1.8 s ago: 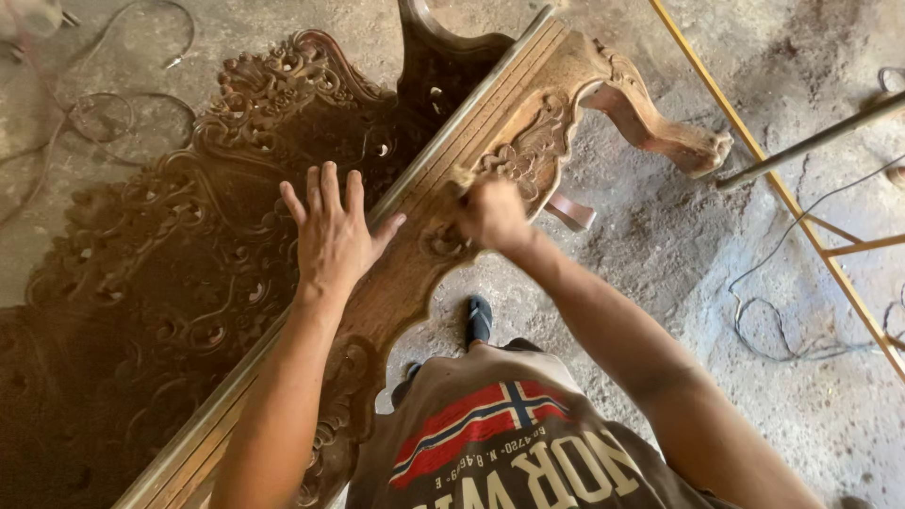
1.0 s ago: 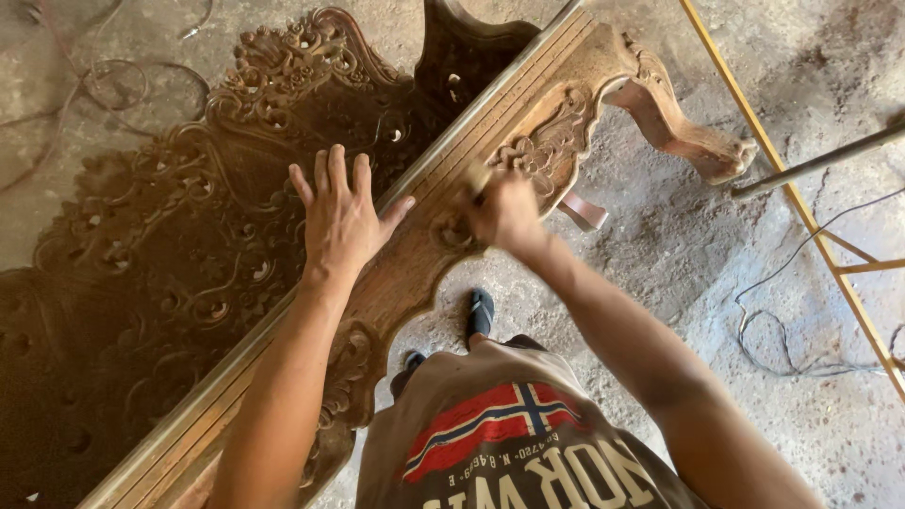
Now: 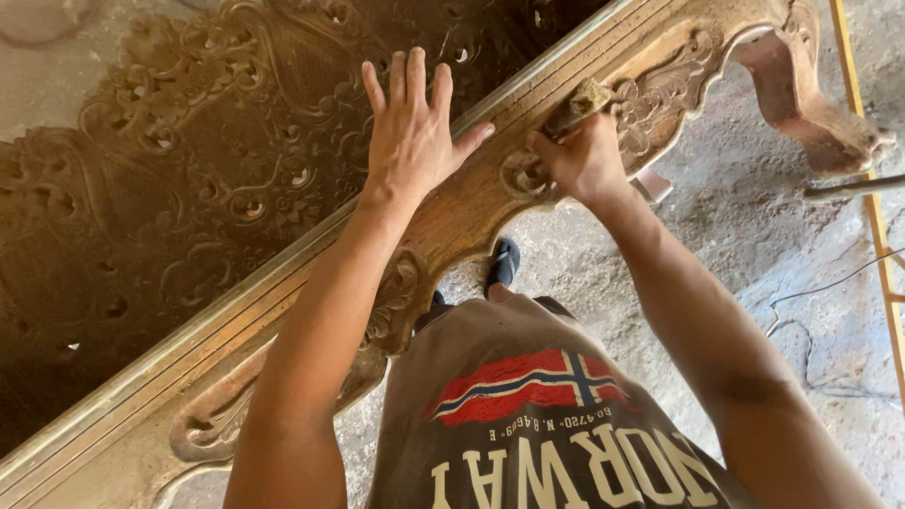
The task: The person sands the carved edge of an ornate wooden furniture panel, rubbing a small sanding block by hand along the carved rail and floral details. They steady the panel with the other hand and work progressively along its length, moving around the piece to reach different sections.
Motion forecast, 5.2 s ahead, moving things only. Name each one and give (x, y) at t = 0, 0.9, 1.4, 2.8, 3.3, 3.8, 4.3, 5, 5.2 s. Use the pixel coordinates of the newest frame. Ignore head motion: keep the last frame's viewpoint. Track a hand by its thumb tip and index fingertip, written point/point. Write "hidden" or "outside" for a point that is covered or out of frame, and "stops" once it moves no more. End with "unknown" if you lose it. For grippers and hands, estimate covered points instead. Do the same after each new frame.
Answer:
small brush-like sanding block: (575, 109) (563, 162) (575, 130) (572, 143) (572, 168) (468, 214) (498, 169) (527, 124) (491, 164)
left hand: (491, 126)/(438, 64) (492, 126)/(441, 62) (491, 122)/(439, 60) (489, 126)/(439, 68) (508, 201)/(509, 158) (521, 181)/(512, 177) (534, 153)/(523, 178) (543, 126)/(529, 137) (527, 143)/(516, 148)
right hand: (531, 134)/(533, 139) (515, 156)/(516, 160) (519, 149)/(523, 150) (514, 160)/(525, 168) (539, 162)/(551, 141) (663, 168)/(656, 112) (665, 45)/(675, 29) (696, 34)/(698, 13) (692, 30)/(693, 15)

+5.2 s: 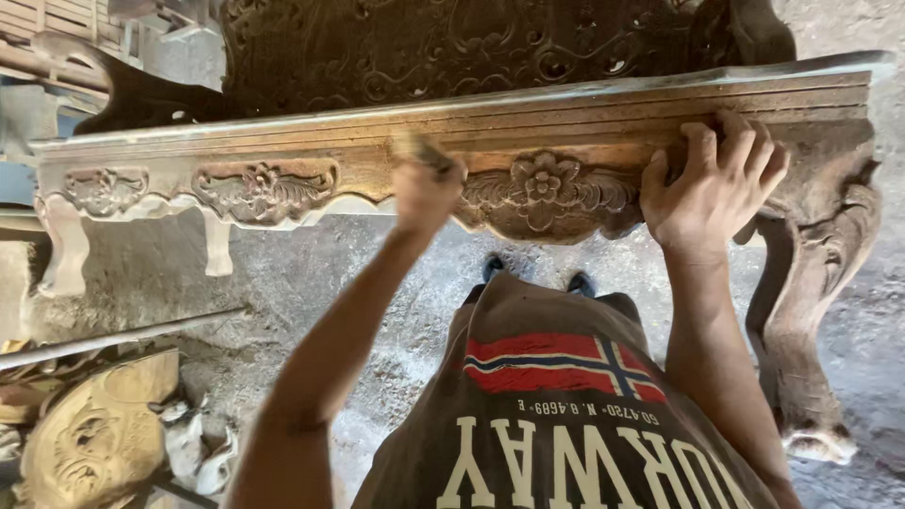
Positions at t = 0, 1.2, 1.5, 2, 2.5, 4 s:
small brush-like sanding block: (421, 153) (485, 126) (504, 121) (499, 112) (490, 182) (536, 194)
left hand: (466, 158)/(460, 157) (522, 148)/(515, 146) (532, 145)/(521, 131) (502, 146)/(490, 146) (440, 203)/(433, 169) (397, 182)/(388, 154)
right hand: (676, 162)/(691, 149) (678, 163)/(693, 144) (672, 162)/(687, 139) (648, 159)/(671, 134) (477, 168)/(487, 163) (528, 155)/(524, 162)

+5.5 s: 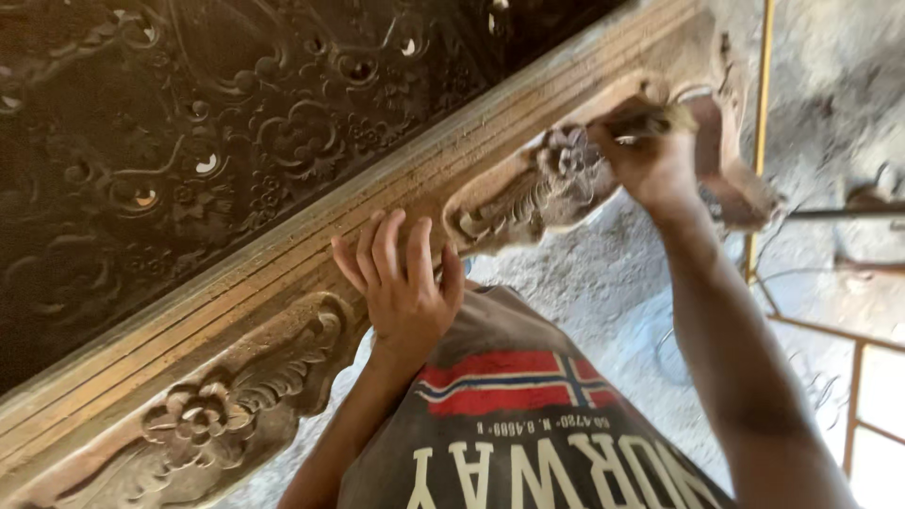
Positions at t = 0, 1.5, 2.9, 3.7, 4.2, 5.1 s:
small brush-like sanding block: (651, 124) (622, 142) (686, 67) (631, 131) (658, 154) (668, 117)
right hand: (586, 133)/(596, 129) (578, 133)/(575, 139) (639, 97)/(641, 97) (619, 115)/(616, 111) (627, 157)/(622, 168) (614, 130)/(617, 142)

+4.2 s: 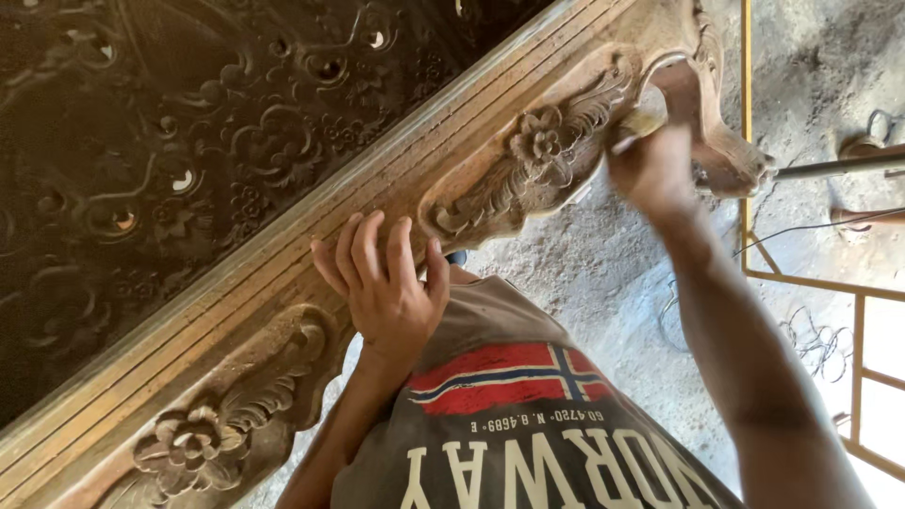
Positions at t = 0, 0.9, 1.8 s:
small brush-like sanding block: (636, 126) (639, 88) (616, 203)
right hand: (605, 132)/(601, 145) (586, 107)/(590, 119) (578, 170)/(592, 180)

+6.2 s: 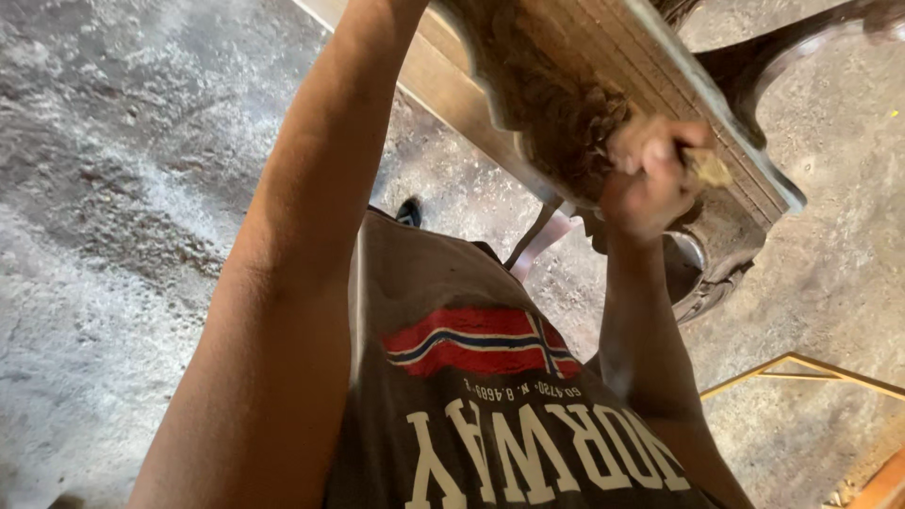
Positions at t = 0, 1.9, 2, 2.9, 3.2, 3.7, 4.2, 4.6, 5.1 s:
small brush-like sanding block: (699, 164) (678, 203) (718, 193) (589, 185) (609, 198) (610, 166) (608, 203) (607, 193) (587, 189)
right hand: (636, 157)/(639, 172) (636, 178)/(636, 181) (670, 177)/(672, 177) (550, 177)/(553, 181) (565, 176)/(570, 178) (559, 152)/(565, 152) (566, 191)/(567, 192) stops

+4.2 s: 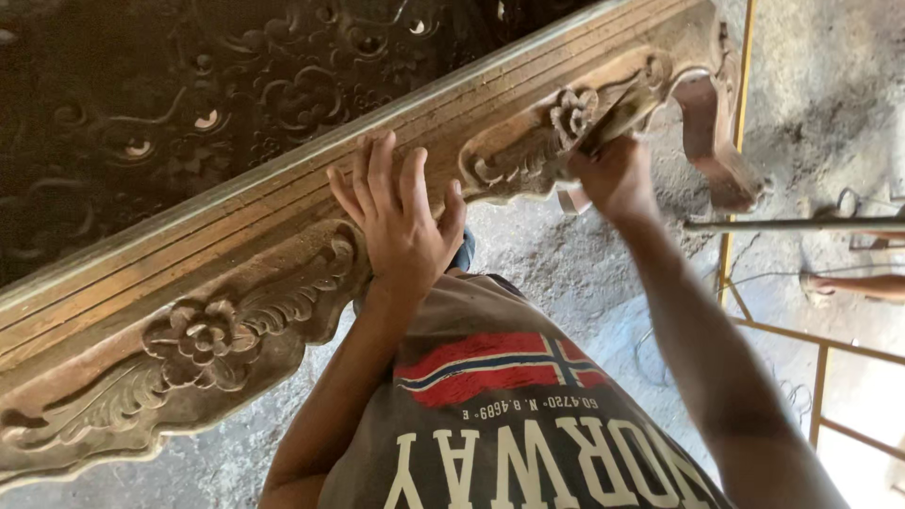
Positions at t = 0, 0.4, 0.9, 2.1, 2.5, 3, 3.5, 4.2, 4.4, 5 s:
small brush-like sanding block: (617, 120) (612, 119) (595, 131) (667, 91) (605, 128) (539, 164) (546, 139) (571, 108) (491, 159) (487, 168)
left hand: (452, 185)/(419, 152) (450, 184)/(418, 151) (450, 182)/(418, 153) (453, 182)/(421, 153) (454, 184)/(422, 155) (454, 184)/(421, 156) (453, 184)/(422, 157) (443, 180)/(421, 148) (439, 183)/(419, 147) (432, 189)/(414, 151)
right hand: (586, 148)/(585, 146) (590, 145)/(591, 144) (587, 144)/(590, 147) (598, 115)/(597, 121) (558, 144)/(559, 151) (552, 139)/(552, 143) (555, 111)/(555, 130) (549, 107)/(562, 122) (535, 117)/(546, 121) (518, 137)/(519, 133)

